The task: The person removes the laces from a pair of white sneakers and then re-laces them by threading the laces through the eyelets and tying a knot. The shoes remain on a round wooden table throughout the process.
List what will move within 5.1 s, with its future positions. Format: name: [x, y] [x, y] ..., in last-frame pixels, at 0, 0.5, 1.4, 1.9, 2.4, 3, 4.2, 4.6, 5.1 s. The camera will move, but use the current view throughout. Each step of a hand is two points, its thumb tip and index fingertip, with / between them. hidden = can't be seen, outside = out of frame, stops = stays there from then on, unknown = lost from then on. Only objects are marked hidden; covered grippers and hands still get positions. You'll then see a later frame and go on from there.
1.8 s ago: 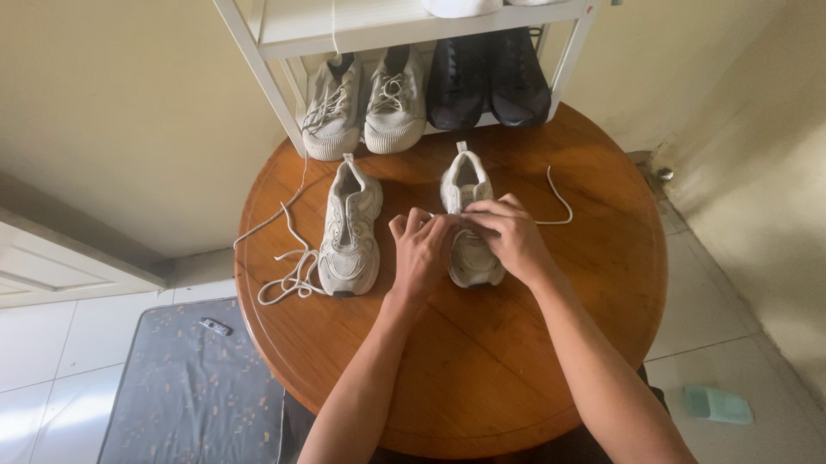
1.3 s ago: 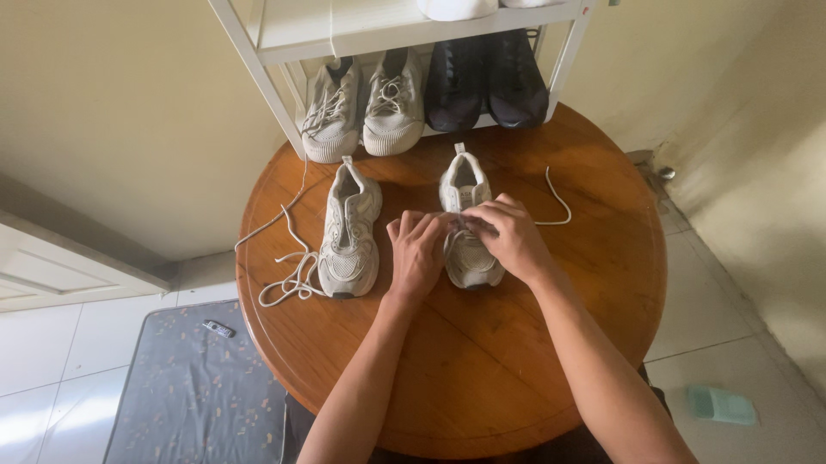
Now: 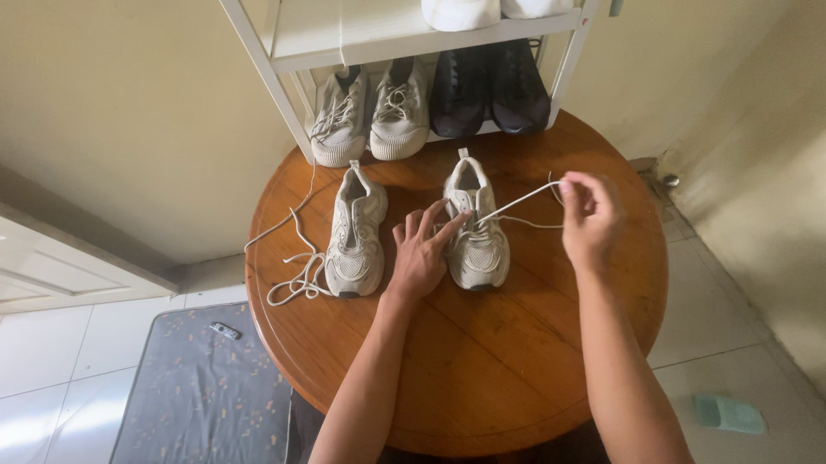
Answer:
white shoelace: [490, 219] [488, 217] [487, 219] [489, 218] [482, 223] [487, 219] [498, 213] [507, 209] [499, 217]
left hand: [441, 244]/[469, 215] [474, 272]/[446, 203] [474, 268]/[446, 207] [475, 268]/[448, 209] [472, 260]/[453, 210] [473, 261]/[461, 211] [473, 249]/[470, 219] [488, 229]/[486, 209] [481, 226]/[480, 216]
right hand: [565, 181]/[567, 178] [560, 193]/[563, 180] [513, 208]/[518, 204] [560, 189]/[565, 186] [495, 225]/[494, 215] [515, 204]/[520, 201] [581, 177]/[588, 177] [554, 184]/[559, 179] [514, 216]/[501, 194]

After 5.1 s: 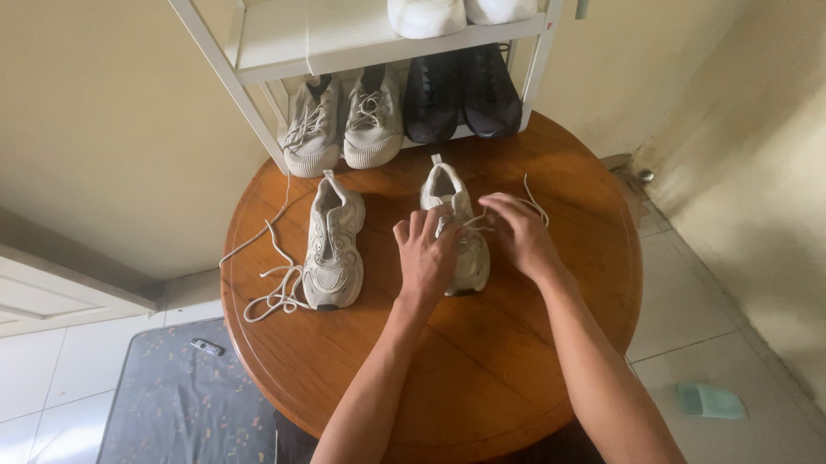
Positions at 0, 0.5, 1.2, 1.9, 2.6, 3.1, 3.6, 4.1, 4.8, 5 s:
white shoelace: [478, 224] [468, 229] [469, 230] [467, 232] [458, 237] [455, 238] [457, 240] [444, 239] [457, 240] [455, 241]
left hand: [459, 234]/[459, 225] [455, 232]/[449, 223] [459, 246]/[467, 231] [470, 259]/[452, 256] [423, 248]/[427, 240] [427, 237]/[428, 229] [430, 241]/[429, 239] [376, 238]/[383, 230] [444, 251]/[431, 230] [446, 250]/[440, 234]
right hand: [493, 222]/[479, 202] [471, 236]/[472, 229] [475, 228]/[473, 224] [475, 233]/[473, 224] [472, 235]/[480, 231] [475, 222]/[475, 224] [479, 226]/[480, 224] [482, 230]/[484, 225] [470, 241]/[468, 230] [470, 242]/[468, 233]

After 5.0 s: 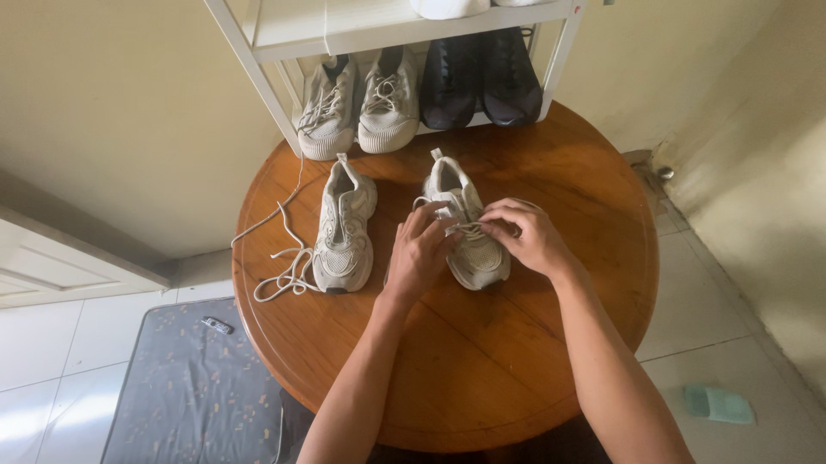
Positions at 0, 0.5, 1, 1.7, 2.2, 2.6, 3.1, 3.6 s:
white shoelace: [469, 228] [470, 231] [471, 229] [475, 224] [483, 216] [506, 211] [511, 224] [498, 233]
left hand: [459, 236]/[454, 220] [460, 234]/[453, 228] [447, 232]/[444, 229] [441, 229]/[438, 227] [467, 244]/[456, 212] [471, 246]/[461, 210] [469, 247]/[458, 213] [474, 251]/[462, 218]
right hand: [483, 230]/[482, 221] [484, 232]/[480, 224] [492, 219]/[493, 218] [519, 217]/[520, 210] [542, 184]/[538, 179] [624, 177]/[628, 169] [642, 171]/[651, 156] [531, 187]/[528, 177]

